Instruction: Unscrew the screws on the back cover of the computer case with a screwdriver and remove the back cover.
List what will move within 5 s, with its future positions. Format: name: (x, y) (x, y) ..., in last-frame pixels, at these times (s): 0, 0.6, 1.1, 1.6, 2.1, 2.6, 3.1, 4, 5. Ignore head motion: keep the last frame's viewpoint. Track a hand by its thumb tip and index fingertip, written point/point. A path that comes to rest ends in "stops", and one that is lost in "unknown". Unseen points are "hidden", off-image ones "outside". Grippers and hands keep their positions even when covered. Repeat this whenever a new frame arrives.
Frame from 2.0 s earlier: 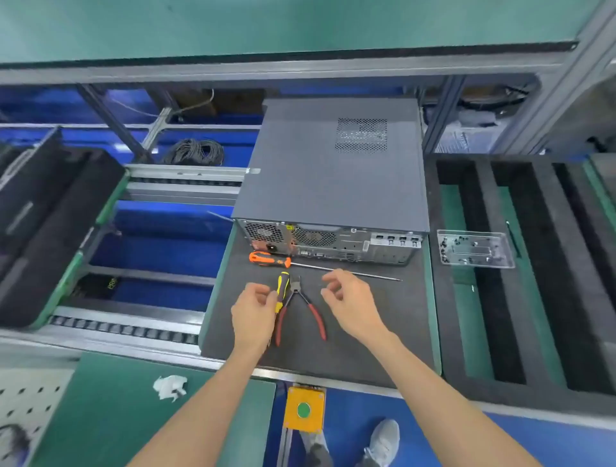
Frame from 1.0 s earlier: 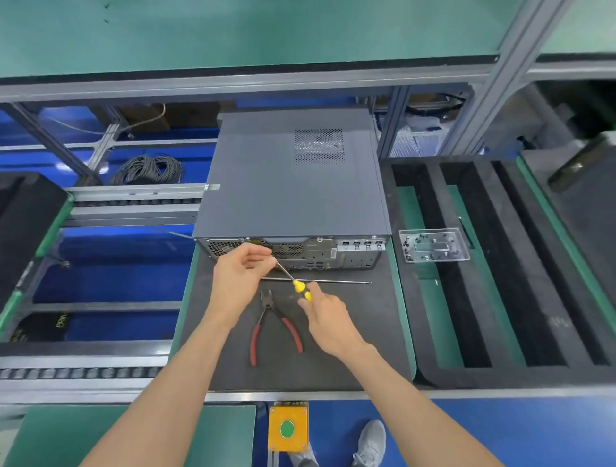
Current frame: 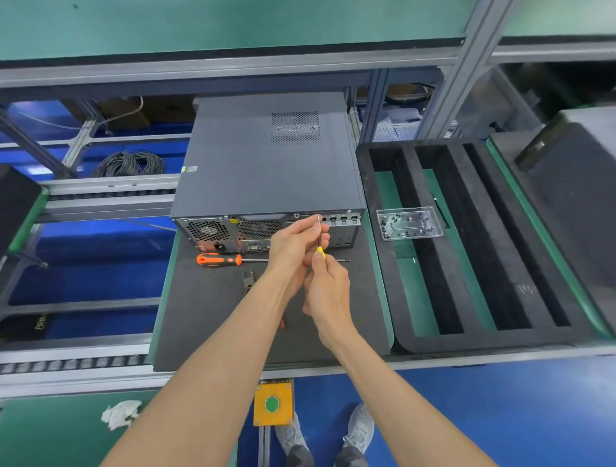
yellow and black screwdriver: (321, 251) (353, 247) (355, 245) (358, 247) (359, 251) (358, 253) (360, 257) (358, 252) (355, 250)
left hand: (320, 229)/(323, 220) (350, 226)/(356, 218) (348, 228)/(356, 225) (324, 216)/(330, 196) (322, 213)/(329, 195) (325, 213)/(326, 196) (324, 214)/(326, 196) (328, 211)/(330, 198) (353, 212)/(355, 214)
right hand: (318, 252)/(303, 268) (358, 250)/(342, 268) (355, 246)/(342, 250) (349, 246)/(351, 256) (363, 243)/(347, 258) (359, 245)/(349, 260) (355, 242)/(356, 254) (362, 243)/(349, 255) (359, 253)/(344, 261)

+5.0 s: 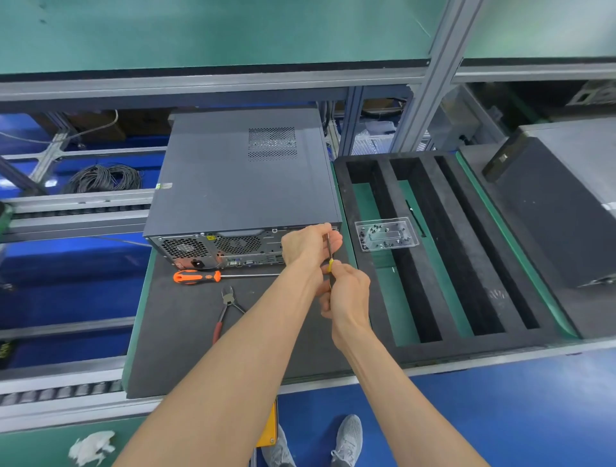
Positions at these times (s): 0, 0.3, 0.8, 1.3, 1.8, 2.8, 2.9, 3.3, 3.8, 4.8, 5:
yellow and black screwdriver: (331, 264) (336, 262) (332, 254) (333, 265) (322, 270) (196, 282) (195, 280) (196, 277) (190, 279) (191, 278) (196, 276)
left hand: (328, 226)/(330, 228) (329, 231)/(334, 232) (324, 238)/(335, 232) (327, 227)/(333, 230) (287, 250)/(288, 253) (198, 250)/(209, 242) (199, 249)/(210, 241) (203, 241)/(208, 241) (196, 244)/(208, 242) stops
right hand: (336, 266)/(321, 275) (326, 261)/(332, 266) (332, 256)/(331, 265) (341, 257)/(325, 270) (328, 271)/(311, 287) (202, 288)/(185, 293) (201, 285)/(184, 291) (204, 278)/(187, 287) (195, 276)/(170, 280) (191, 276)/(180, 287) (196, 269)/(183, 283)

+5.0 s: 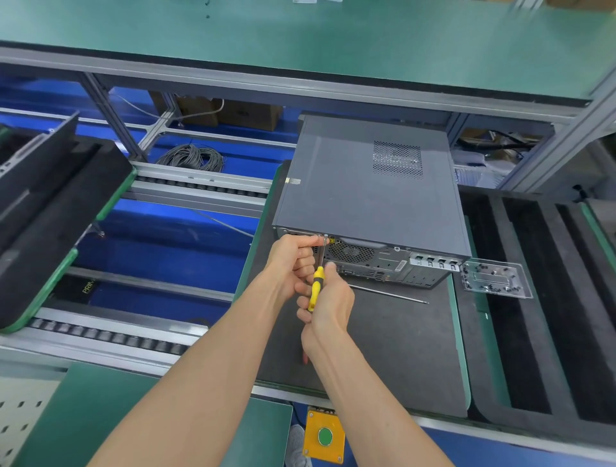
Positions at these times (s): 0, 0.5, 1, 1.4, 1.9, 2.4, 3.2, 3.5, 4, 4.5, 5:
yellow and black screwdriver: (319, 275) (319, 273) (321, 271) (317, 279) (317, 276) (317, 283) (320, 276) (321, 276) (323, 272) (320, 283) (360, 284)
left hand: (317, 240)/(326, 243) (315, 240)/(324, 243) (314, 240)/(323, 242) (316, 239)/(324, 243) (314, 239)/(323, 243) (321, 238)/(326, 243) (319, 239)/(324, 243) (319, 239)/(324, 244) (325, 236)/(325, 243) (325, 238)/(325, 242) (330, 245)/(330, 257)
right hand: (319, 269)/(307, 279) (324, 272)/(309, 281) (312, 269)/(306, 281) (318, 265)/(305, 280) (319, 272)/(305, 282) (315, 265)/(301, 277) (325, 272)/(303, 283) (324, 268)/(305, 279) (309, 269)/(303, 280) (314, 271)/(307, 279) (348, 278)/(345, 281)

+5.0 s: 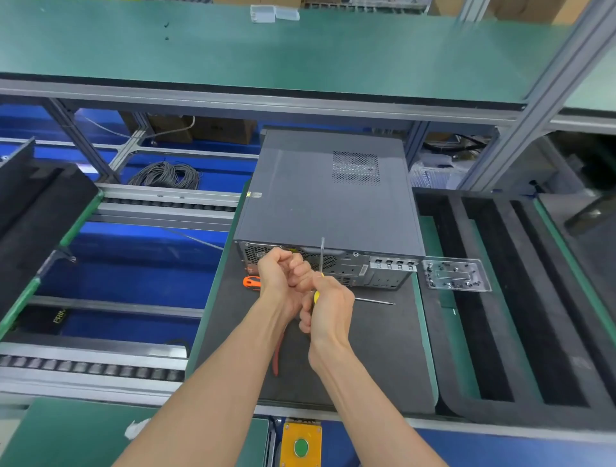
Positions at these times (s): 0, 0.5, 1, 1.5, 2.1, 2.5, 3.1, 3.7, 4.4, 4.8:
yellow and black screwdriver: (318, 291) (375, 285) (422, 317) (415, 328) (390, 328) (347, 319) (339, 308) stops
gray vented case cover: (332, 190) (332, 190) (332, 190) (332, 190) (332, 190) (332, 190) (334, 191) (326, 205) (365, 188) (456, 193)
left hand: (293, 254)/(292, 266) (370, 223)/(373, 239) (476, 251)/(481, 249) (466, 237)/(470, 256) (476, 245)/(480, 254) (357, 251)/(371, 268) (335, 236)/(329, 249) (326, 244)/(320, 257) (359, 226)/(348, 219) (435, 200)/(428, 194)
right hand: (310, 286)/(306, 289) (384, 287)/(370, 292) (446, 314)/(432, 316) (445, 313)/(430, 314) (423, 309)/(408, 318) (361, 307)/(366, 317) (338, 245)/(336, 256) (333, 253)/(334, 257) (381, 240)/(373, 243) (445, 240)/(437, 230)

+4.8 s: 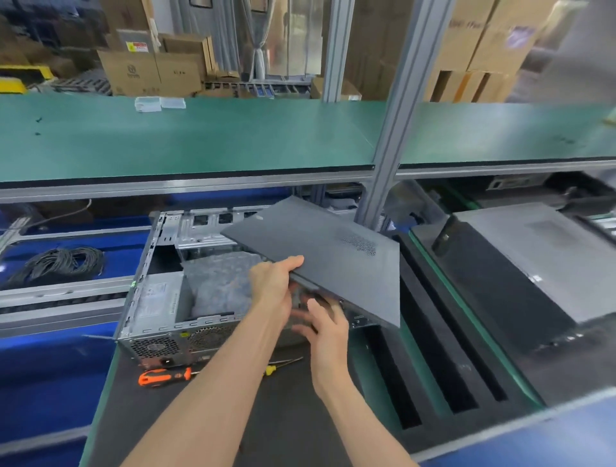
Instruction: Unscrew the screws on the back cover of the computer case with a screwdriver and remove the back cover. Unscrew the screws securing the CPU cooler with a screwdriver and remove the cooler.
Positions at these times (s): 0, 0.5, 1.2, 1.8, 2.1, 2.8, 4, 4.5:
gray vented case cover: (322, 250) (385, 273) (413, 265) (433, 276) (438, 281) (452, 279) stops
white bubble wrap: (221, 281) (221, 281) (221, 281) (221, 281) (221, 281) (221, 281) (247, 279) (278, 234)
left hand: (304, 261)/(296, 258) (370, 248)/(367, 241) (410, 210)/(403, 219) (347, 262)/(353, 258) (345, 258)/(356, 256) (283, 262)/(287, 254) (242, 283)/(239, 285) (262, 215)/(257, 194)
right hand: (311, 297)/(309, 288) (409, 320)/(445, 330) (437, 286)/(441, 302) (455, 294)/(461, 294) (460, 304)/(474, 313) (412, 283)/(429, 276) (252, 306)/(256, 275) (296, 221)/(296, 215)

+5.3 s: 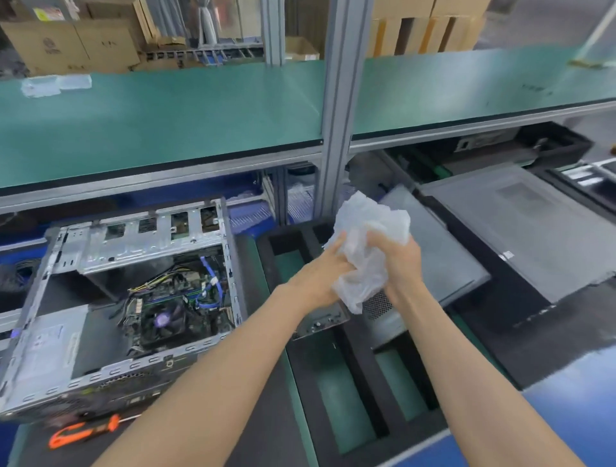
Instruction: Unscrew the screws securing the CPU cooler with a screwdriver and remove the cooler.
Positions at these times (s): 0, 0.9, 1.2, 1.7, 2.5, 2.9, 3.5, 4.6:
white bubble wrap: (366, 246) (355, 282) (358, 287) (380, 287) stops
desktop computer case: (130, 308) (130, 308) (130, 308) (130, 308) (126, 303) (125, 309) (126, 328) (127, 333)
left hand: (344, 280)/(358, 259) (303, 261)/(319, 264) (298, 263)/(314, 264) (234, 277)/(233, 251) (134, 326)/(127, 342) (131, 337)/(106, 362) (131, 360)/(108, 387) (142, 353)/(116, 384)
right hand: (371, 234)/(373, 225) (352, 291)/(357, 291) (360, 295)/(352, 292) (303, 271)/(292, 250) (175, 325)/(181, 331) (177, 334)/(193, 339) (182, 354)/(201, 359) (194, 445)/(177, 436)

